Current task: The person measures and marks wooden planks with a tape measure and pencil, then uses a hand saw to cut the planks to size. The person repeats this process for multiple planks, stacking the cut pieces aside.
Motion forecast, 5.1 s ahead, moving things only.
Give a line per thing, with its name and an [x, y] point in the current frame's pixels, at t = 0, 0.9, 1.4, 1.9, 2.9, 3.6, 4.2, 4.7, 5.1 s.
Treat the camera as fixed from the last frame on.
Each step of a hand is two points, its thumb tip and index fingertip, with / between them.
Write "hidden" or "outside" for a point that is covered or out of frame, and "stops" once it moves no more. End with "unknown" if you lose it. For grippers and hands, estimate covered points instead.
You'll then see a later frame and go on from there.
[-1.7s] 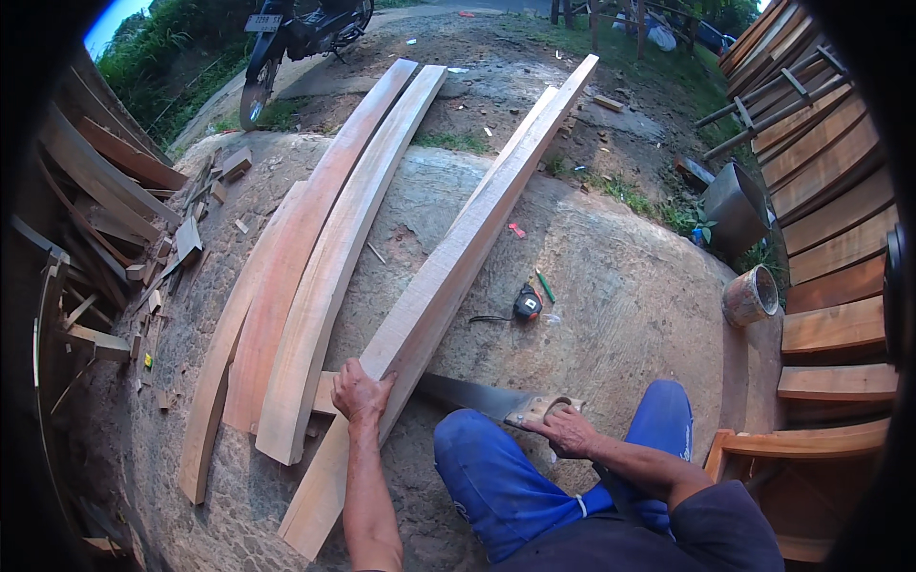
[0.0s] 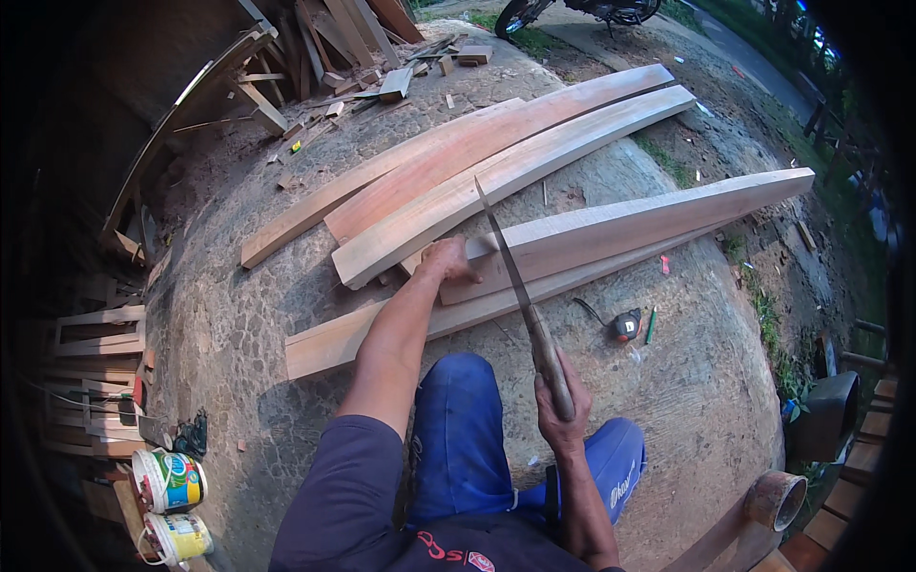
hand saw with wooden handle: [528, 315] [529, 322] [541, 364] [537, 366] [543, 380] [500, 235] [502, 240] [502, 237] [506, 249]
right hand: [538, 381]/[559, 348] [538, 398]/[560, 364] [549, 437]/[571, 405] [546, 443]/[567, 412] [549, 456]/[571, 423] [502, 294]/[518, 258] [504, 315]/[521, 281] [514, 305]/[527, 272] [517, 317]/[534, 282]

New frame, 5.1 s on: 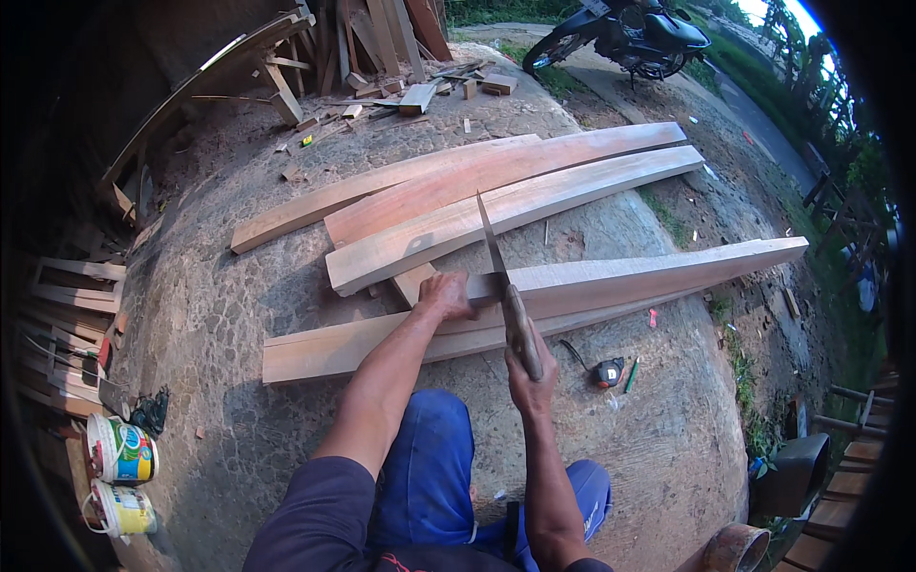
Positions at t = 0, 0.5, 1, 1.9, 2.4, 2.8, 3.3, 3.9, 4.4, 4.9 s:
hand saw with wooden handle: [507, 287] [507, 295] [510, 321] [521, 428] [521, 434] [515, 380] [511, 362] [521, 432] [522, 430] [520, 424]
right hand: [507, 356]/[529, 325] [511, 368]/[534, 334] [510, 392]/[536, 359] [519, 506]/[543, 476] [519, 511]/[539, 481] [515, 456]/[537, 423] [511, 443]/[530, 411] [519, 513]/[539, 485] [520, 504]/[540, 477] [518, 503]/[540, 475]

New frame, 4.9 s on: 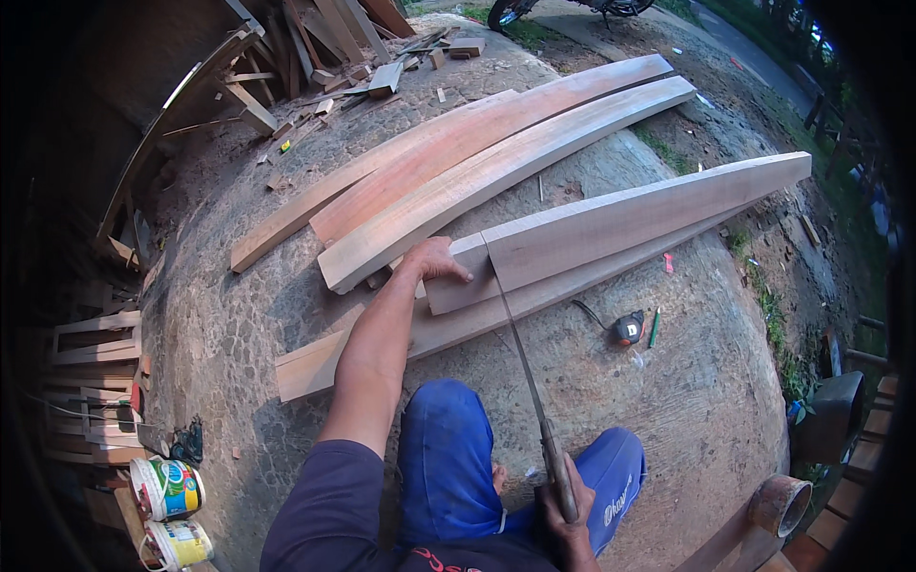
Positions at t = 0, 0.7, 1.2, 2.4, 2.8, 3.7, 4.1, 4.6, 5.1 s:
hand saw with wooden handle: [537, 400] [513, 316] [517, 342] [505, 311] [508, 310] [547, 427] [528, 366] stops
long pale wooden plank: [618, 220] [622, 228] [621, 226] [627, 240] [624, 240] [624, 239] [626, 248] stops
left hand: [471, 280]/[450, 256] [473, 296]/[453, 264] [471, 295]/[452, 264] [481, 324]/[463, 297] [477, 320]/[462, 293] [479, 319]/[458, 289] [482, 322]/[461, 290] [480, 318]/[461, 287] [485, 323]/[464, 292]
right hand: [544, 483]/[563, 452] [527, 398]/[542, 362] [531, 425]/[545, 389] [518, 376]/[532, 343] [519, 388]/[533, 357] [557, 503]/[574, 471] [544, 443]/[558, 409] [543, 438]/[557, 404] [544, 434]/[558, 400]

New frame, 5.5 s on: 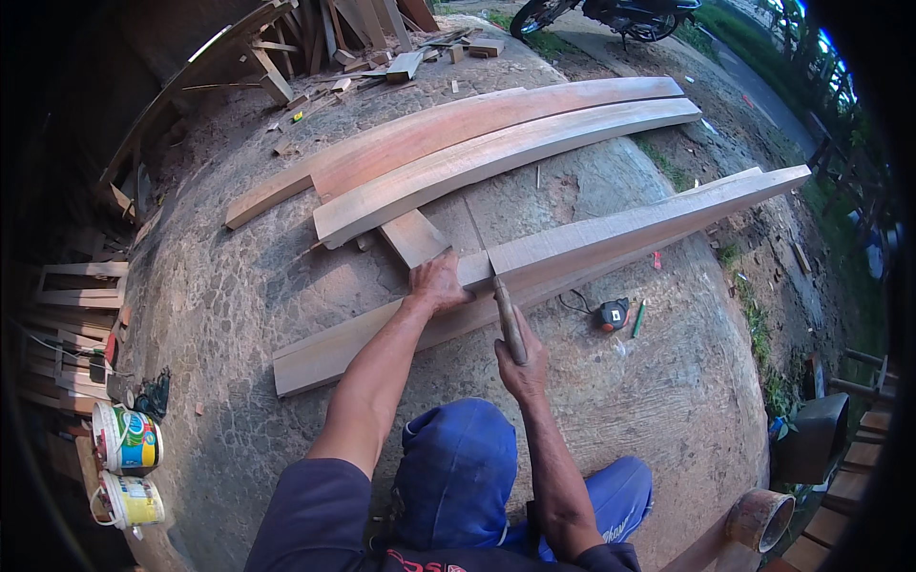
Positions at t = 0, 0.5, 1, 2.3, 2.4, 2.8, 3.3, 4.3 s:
hand saw with wooden handle: [497, 282] [495, 281] [495, 281] [536, 429] [514, 353] [528, 414] [526, 415] [531, 400]
long pale wooden plank: [618, 233] [617, 233] [620, 234] [623, 219] [617, 223] [627, 221] [639, 230] [615, 238]
right hand: [506, 353]/[519, 319] [507, 350]/[521, 315] [507, 352]/[519, 318] [539, 499]/[558, 465] [521, 439]/[537, 403] [534, 497]/[553, 465] [525, 492]/[546, 458] [541, 480]/[559, 444]

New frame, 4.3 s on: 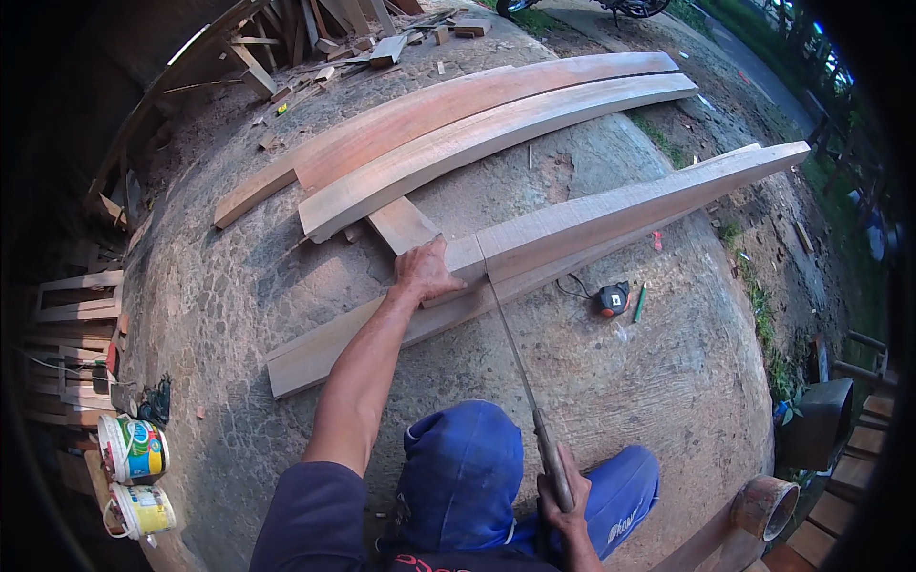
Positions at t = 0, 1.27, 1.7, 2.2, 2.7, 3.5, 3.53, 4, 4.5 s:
hand saw with wooden handle: [530, 393] [490, 282] [513, 355] [493, 301] [499, 311] [549, 423] [559, 428] [645, 379] [666, 396]
long pale wooden plank: [613, 219] [619, 222] [615, 217] [624, 214] [619, 219] [620, 212] [620, 211] [655, 211] [679, 212]
short wooden offcut block: hidden hidden hidden hidden hidden hidden hidden [466, 255] [482, 231]
left hand: [463, 288]/[444, 256] [463, 294]/[446, 263] [463, 291]/[444, 253] [504, 267]/[482, 233] [506, 273]/[482, 239] [502, 263]/[483, 221] [501, 265]/[484, 221] [493, 265]/[484, 227] [472, 234]/[489, 208]
right hand: [542, 475]/[559, 439] [506, 361]/[519, 327] [523, 432]/[538, 398] [496, 364]/[512, 329] [502, 371]/[517, 338] [567, 526]/[584, 496] [575, 529]/[595, 500] [613, 478]/[648, 455] [619, 481]/[657, 463]

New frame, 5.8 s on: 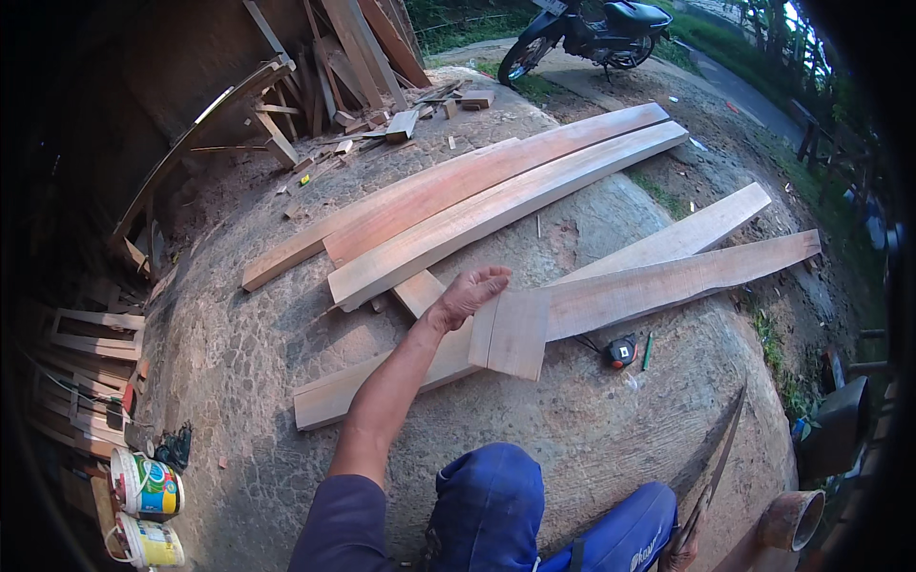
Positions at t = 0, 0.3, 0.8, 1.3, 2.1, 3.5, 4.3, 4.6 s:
long pale wooden plank: [673, 283] [673, 283] [670, 286] [682, 280] [690, 318] [672, 318] [673, 294] [623, 320]
short wooden offcut block: [510, 333] [434, 95] [442, 129] stops
black and orange tape measure: [620, 352] [620, 352] [620, 352] [620, 352] [597, 388] [580, 440] [611, 445] [591, 469]
left hand: [506, 279]/[510, 276] [524, 297]/[498, 240] [509, 358]/[527, 295] [503, 351]/[531, 294] [545, 390]/[558, 360] [537, 409]/[551, 352] [546, 362]/[540, 331] [452, 401]/[448, 362]
right hand: [689, 522]/[708, 506] [674, 536]/[693, 516] [667, 541]/[678, 517] [597, 354]/[629, 333] [589, 385]/[603, 379] [585, 454]/[581, 434] [611, 458]/[616, 442] [598, 478]/[602, 455]

